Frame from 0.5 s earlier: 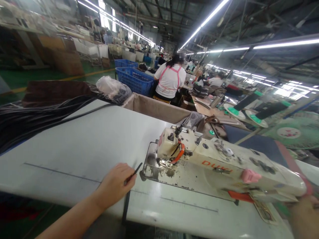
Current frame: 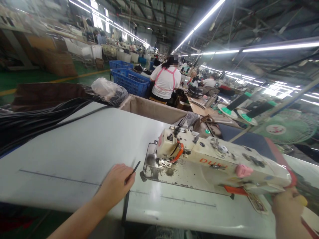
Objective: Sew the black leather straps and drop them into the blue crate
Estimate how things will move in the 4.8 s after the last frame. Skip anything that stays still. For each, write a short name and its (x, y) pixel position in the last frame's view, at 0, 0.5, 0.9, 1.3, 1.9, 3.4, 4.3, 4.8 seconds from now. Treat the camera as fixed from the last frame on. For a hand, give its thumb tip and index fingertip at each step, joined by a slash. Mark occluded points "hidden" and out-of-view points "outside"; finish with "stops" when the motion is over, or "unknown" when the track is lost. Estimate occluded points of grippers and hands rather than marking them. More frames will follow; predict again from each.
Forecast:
black leather strap: (127, 196) (121, 189) (118, 189) (117, 188) (117, 188) (127, 189) (126, 193) (126, 194)
small thread snips: hidden hidden (167, 180) (157, 170) (155, 165) (145, 181) (146, 180) (145, 183)
left hand: (133, 173)/(130, 179) (126, 164)/(125, 167) (121, 161)/(122, 164) (122, 164)/(123, 166) (121, 165)/(124, 165) (139, 177)/(142, 176) (137, 180)/(139, 185) (138, 183)/(140, 189)

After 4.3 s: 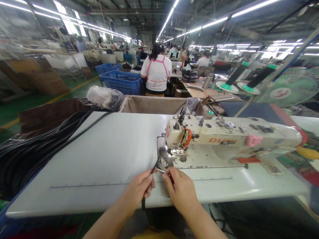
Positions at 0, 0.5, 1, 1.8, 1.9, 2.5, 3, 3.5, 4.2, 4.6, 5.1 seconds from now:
black leather strap: (148, 186) (149, 186) (150, 189) (151, 188) (151, 188) (156, 180) (152, 184) (154, 184) (168, 188) (178, 188) (175, 178)
small thread snips: (163, 171) (162, 173) (163, 173) (167, 174) (168, 175) (170, 179) (165, 175) (168, 173) (182, 205) (188, 201) (182, 193)
left hand: (155, 173)/(158, 177) (156, 175)/(160, 180) (158, 177)/(162, 179) (159, 178)/(164, 179) (159, 178)/(163, 177) (159, 179)/(163, 177) (157, 177)/(161, 178) (159, 180)/(163, 178) (160, 173)/(166, 171) (164, 193)/(165, 167) (163, 167)/(160, 151)
right hand: (166, 173)/(167, 175) (164, 174)/(165, 176) (164, 175)/(165, 179) (165, 175)/(165, 179) (164, 176)/(164, 177) (164, 179)/(166, 183) (165, 177)/(166, 181) (168, 176)/(169, 180) (168, 202)/(171, 212) (180, 197)/(177, 191) (176, 189)/(173, 176)

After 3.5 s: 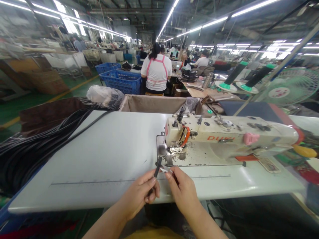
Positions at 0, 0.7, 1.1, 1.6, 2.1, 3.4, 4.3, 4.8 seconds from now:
black leather strap: (153, 181) (167, 184) (177, 185) (174, 175) (172, 171) (171, 169) (170, 167) (170, 160)
small thread snips: (166, 171) (181, 201) (187, 197) (180, 190) (175, 182) (172, 182) stops
left hand: (158, 176)/(162, 175) (159, 170)/(165, 169) (163, 191)/(165, 165) (162, 165)/(159, 149) (168, 172)/(164, 150) (166, 167)/(165, 151) (160, 147)/(161, 141) unknown
right hand: (167, 173)/(168, 177) (167, 198)/(170, 208) (179, 193)/(175, 188) (175, 186)/(172, 173) (172, 178)/(171, 167) (173, 180)/(172, 166) (173, 181)/(172, 166) (173, 183)/(173, 166)

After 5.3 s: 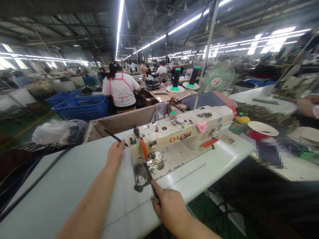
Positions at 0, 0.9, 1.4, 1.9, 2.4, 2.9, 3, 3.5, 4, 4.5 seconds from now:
black leather strap: (148, 171) (122, 183) (115, 197) (119, 193) (120, 196) (123, 188) (122, 188) (124, 189) (124, 193) (115, 199)
small thread snips: (155, 199) (157, 196) (135, 194) (133, 195) (136, 192) (131, 194) (131, 194) (133, 197) (134, 196) (141, 190)
left hand: (123, 138)/(124, 143) (110, 191)/(107, 189) (119, 202)/(111, 196) (126, 205)/(121, 201) (124, 205)/(119, 205) (127, 206)/(122, 210) (127, 206)/(120, 214) (122, 203)/(119, 204) (123, 204)/(124, 205) (106, 196)/(109, 193)
right hand: (157, 201)/(153, 180) (155, 194)/(154, 181) (139, 199)/(136, 198) (136, 199)/(135, 195) (135, 196)/(136, 199) (133, 197)/(135, 204) (134, 196)/(136, 203) (134, 199)/(137, 206) (135, 198)/(139, 206) (142, 194)/(145, 201)

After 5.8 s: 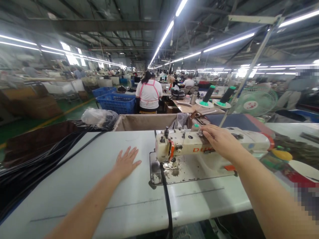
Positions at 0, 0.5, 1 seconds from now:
small thread snips: (205, 133) (207, 185) (223, 224)
left hand: (139, 160)/(138, 150) (155, 183)/(161, 177) (159, 191)/(166, 183)
right hand: (203, 130)/(200, 130) (204, 179)/(199, 175) (225, 225)/(219, 227)

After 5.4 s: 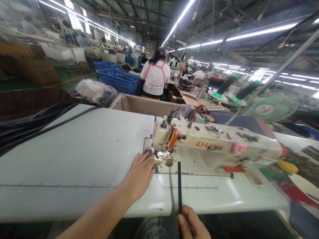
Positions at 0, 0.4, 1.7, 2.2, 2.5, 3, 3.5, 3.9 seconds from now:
black leather strap: hidden hidden hidden hidden (152, 124) (131, 126) (116, 135) (111, 137)
black leather strap: hidden (177, 196) (157, 174) (157, 171) (158, 169) (156, 163) stops
small thread snips: hidden (185, 218) (161, 192) (161, 190) (163, 182) (145, 174) (134, 164) (140, 168)
left hand: (152, 167)/(157, 162) (145, 201)/(152, 172) unknown

